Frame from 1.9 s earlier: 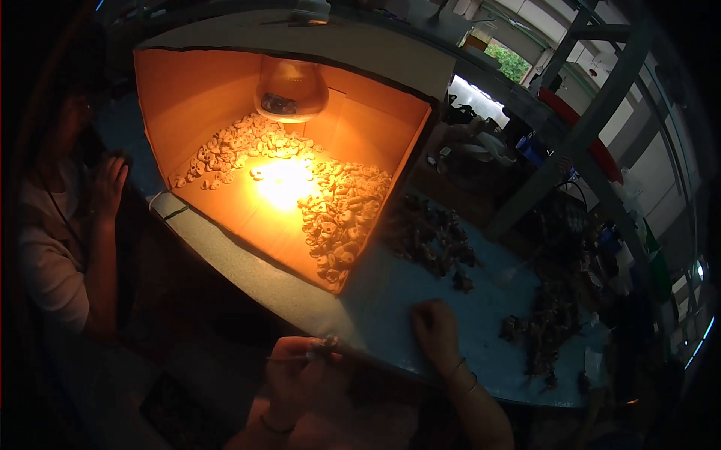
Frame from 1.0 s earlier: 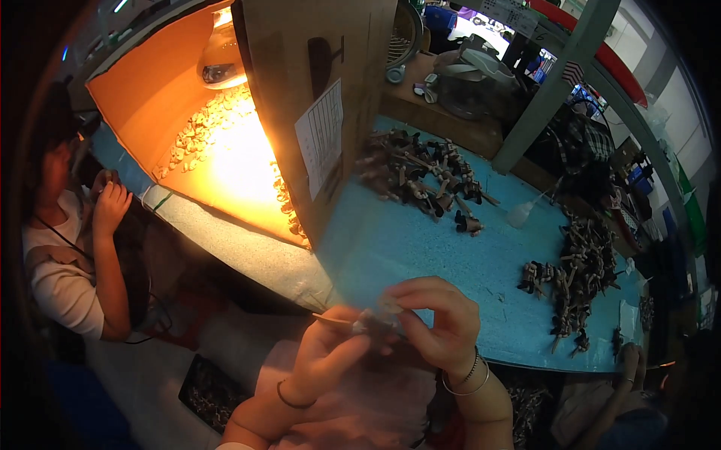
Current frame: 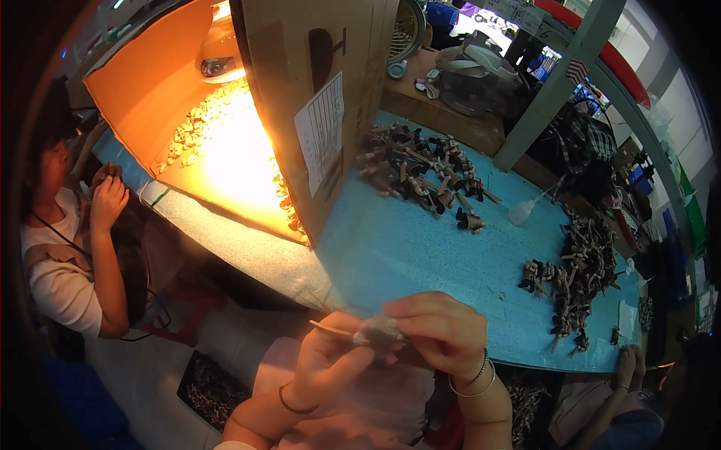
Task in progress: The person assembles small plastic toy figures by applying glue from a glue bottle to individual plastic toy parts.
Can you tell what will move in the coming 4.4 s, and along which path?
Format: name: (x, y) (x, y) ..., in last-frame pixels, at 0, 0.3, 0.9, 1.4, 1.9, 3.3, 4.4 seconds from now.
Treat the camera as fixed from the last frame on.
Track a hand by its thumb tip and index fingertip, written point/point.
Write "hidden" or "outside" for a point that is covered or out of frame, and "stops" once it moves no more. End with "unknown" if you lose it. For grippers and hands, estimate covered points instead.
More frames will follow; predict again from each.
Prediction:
black and tan toy figure: (377, 336) (371, 326) (372, 317) (384, 306) (414, 338) (407, 340) (609, 281)
small beige plastic toy part: (383, 323) (376, 309) (376, 303) (386, 296) hidden hidden hidden
left hand: (364, 354)/(373, 332) (366, 338)/(354, 314) (370, 332)/(361, 310) (381, 336)/(375, 306) (386, 352)/(396, 318) (393, 358)/(391, 309) (437, 267)/(447, 247)
right hand: (402, 332)/(396, 320) (397, 337)/(397, 324) (397, 327)/(396, 307) (379, 328)/(401, 291) (400, 384)/(415, 311) (402, 363)/(420, 340) (603, 279)/(612, 284)

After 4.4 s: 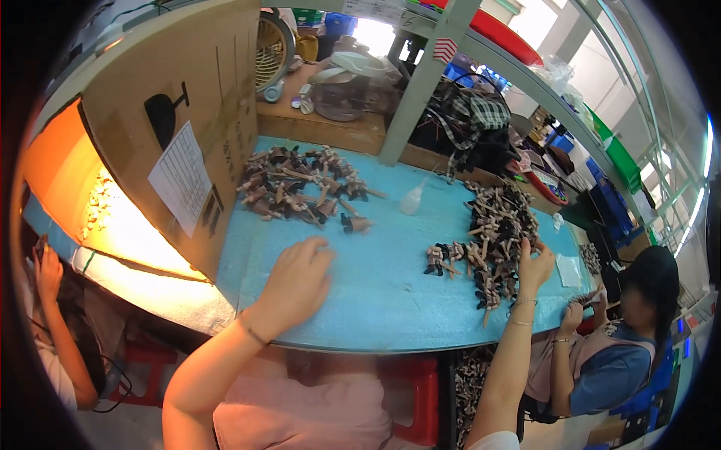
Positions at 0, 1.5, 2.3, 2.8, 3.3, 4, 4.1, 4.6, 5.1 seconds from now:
translucent glue bottle: (411, 201) (411, 378) (390, 379) (399, 381) (394, 382) (394, 381) (393, 383) (404, 365) (404, 367)
black and tan toy figure: (355, 224) (280, 334) (274, 337) (272, 336) (266, 336) (262, 336) (262, 336) (259, 340) (259, 342)
left hand: (329, 275)/(334, 253) (276, 339)/(259, 337) (272, 343)/(257, 342) (267, 342)/(252, 339) (268, 342)/(245, 336) (270, 352)/(244, 336) stops
right hand: (525, 241)/(538, 244) (387, 417)/(415, 361) (370, 425)/(398, 364) (384, 422)/(408, 362) (382, 424)/(405, 363) (385, 424)/(407, 362) (379, 429)/(401, 365) (392, 408)/(406, 347) (390, 409)/(407, 350)

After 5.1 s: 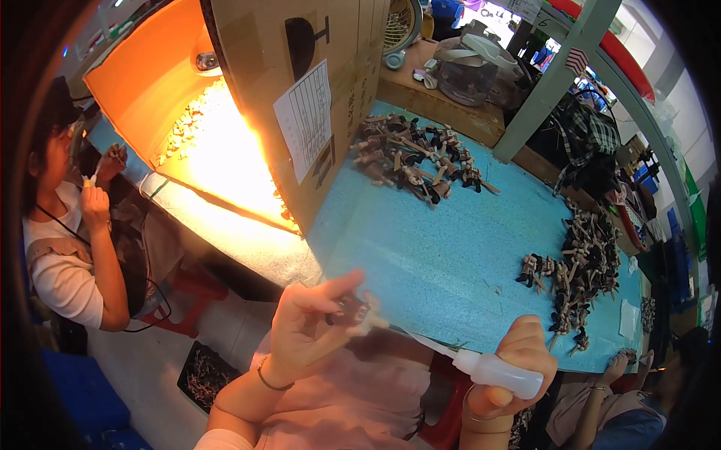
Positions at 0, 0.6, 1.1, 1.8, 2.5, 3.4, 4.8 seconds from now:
translucent glue bottle: (501, 373) (493, 377) (507, 197) hidden hidden (505, 196) (505, 196)
black and tan toy figure: (354, 314) (355, 313) (315, 305) (208, 297) (222, 294) (275, 314) (314, 311)
small beige plastic toy part: hidden hidden hidden hidden hidden (275, 292) (318, 294)
left hand: (354, 329)/(331, 307) (355, 326)/(336, 308) (319, 316)/(299, 296) (213, 304)/(202, 294) (228, 303)/(213, 291) (274, 339)/(274, 313) (320, 323)/(300, 312)
right hand: (483, 414)/(505, 357) (471, 415)/(502, 358) (505, 203)/(510, 199) (242, 184)/(247, 184) (271, 162)/(275, 163) (292, 309)/(277, 289) (337, 315)/(330, 298)

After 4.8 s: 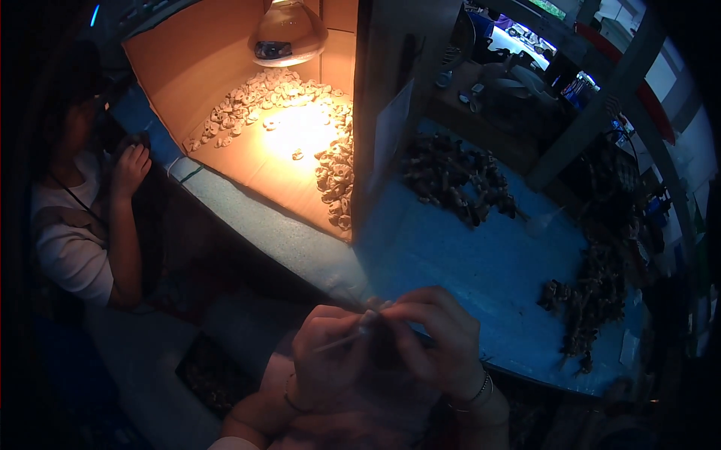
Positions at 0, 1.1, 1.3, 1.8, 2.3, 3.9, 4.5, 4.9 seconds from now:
black and tan toy figure: (371, 321) (426, 331) (428, 327) (429, 327) (422, 336) (615, 307) hidden hidden
left hand: (370, 332)/(356, 320) (392, 321)/(400, 310) (410, 340)/(408, 303) (424, 366)/(411, 299) (410, 365)/(400, 304) (294, 168)/(294, 156) (452, 203)/(456, 193) (463, 219)/(470, 207)
right hand: (394, 326)/(393, 309) (415, 370)/(426, 301) (416, 365)/(427, 298) (420, 355)/(427, 293) (420, 366)/(427, 304) (617, 304)/(621, 305) (545, 232)/(560, 224) (535, 226)/(539, 223)

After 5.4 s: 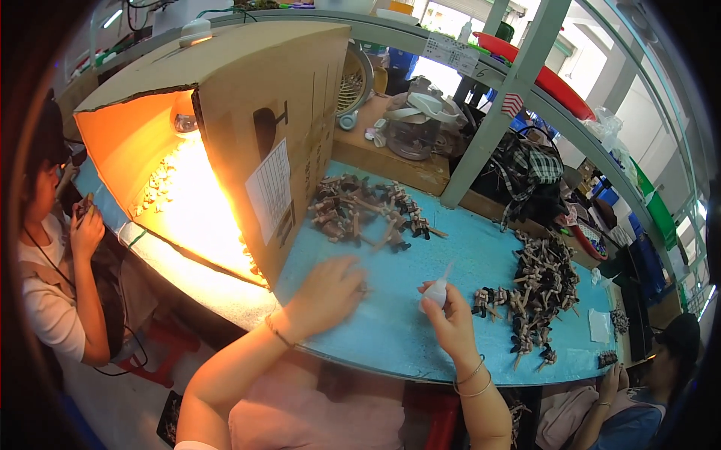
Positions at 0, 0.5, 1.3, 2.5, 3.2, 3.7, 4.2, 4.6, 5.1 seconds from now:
translucent glue bottle: (434, 296) (418, 318) (445, 394) (445, 399) (439, 393) (444, 387) (455, 374) (451, 376) (452, 382)
black and tan toy figure: (360, 290) (358, 285) (331, 342) (330, 344) (327, 343) (324, 342) (322, 345) stops
left hand: (354, 297)/(368, 281) (356, 299)/(351, 285) (320, 350)/(311, 339) (318, 351)/(310, 340) (319, 357)/(310, 340) (318, 359)/(309, 340) (318, 361)/(311, 345) (324, 367)/(313, 346) (323, 366)/(312, 346)
right hand: (425, 302)/(427, 289) (415, 319)/(421, 311) (435, 425)/(461, 380) (432, 432)/(458, 386) (423, 435)/(448, 385) (437, 418)/(453, 375) (464, 397)/(465, 362) (459, 402)/(462, 362) (456, 412)/(463, 367)

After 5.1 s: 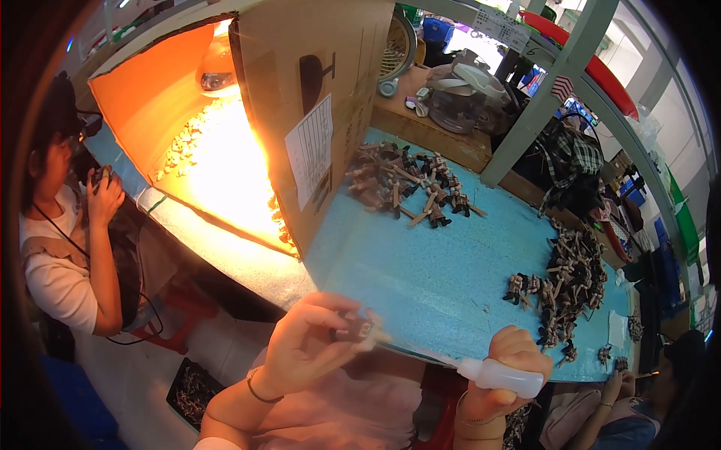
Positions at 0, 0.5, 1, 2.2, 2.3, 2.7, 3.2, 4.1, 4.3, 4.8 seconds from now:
translucent glue bottle: (504, 377) (495, 378) (493, 235) (498, 217) stops
black and tan toy figure: (358, 328) (358, 328) (312, 314) (193, 318) (194, 318) (206, 314) (357, 325) (382, 340) (383, 342) (378, 328)
small beige plastic toy part: hidden hidden hidden hidden hidden hidden (408, 294) (392, 324) (394, 329) (384, 314)
left hand: (356, 348)/(347, 326) (354, 344)/(349, 325) (309, 329)/(311, 299) (187, 329)/(192, 301) (188, 329)/(195, 301) (202, 329)/(202, 298) (344, 337)/(354, 309) (366, 351)/(381, 324) (367, 355)/(381, 329) (371, 338)/(371, 320)
right hand: (501, 409)/(507, 360) (479, 417)/(499, 362) (483, 237)/(487, 233) (258, 188)/(261, 188) (254, 190)/(257, 192) (223, 250)/(217, 239) (407, 301)/(409, 287) (409, 335)/(404, 323) (409, 338)/(406, 326) (403, 330)/(404, 317)

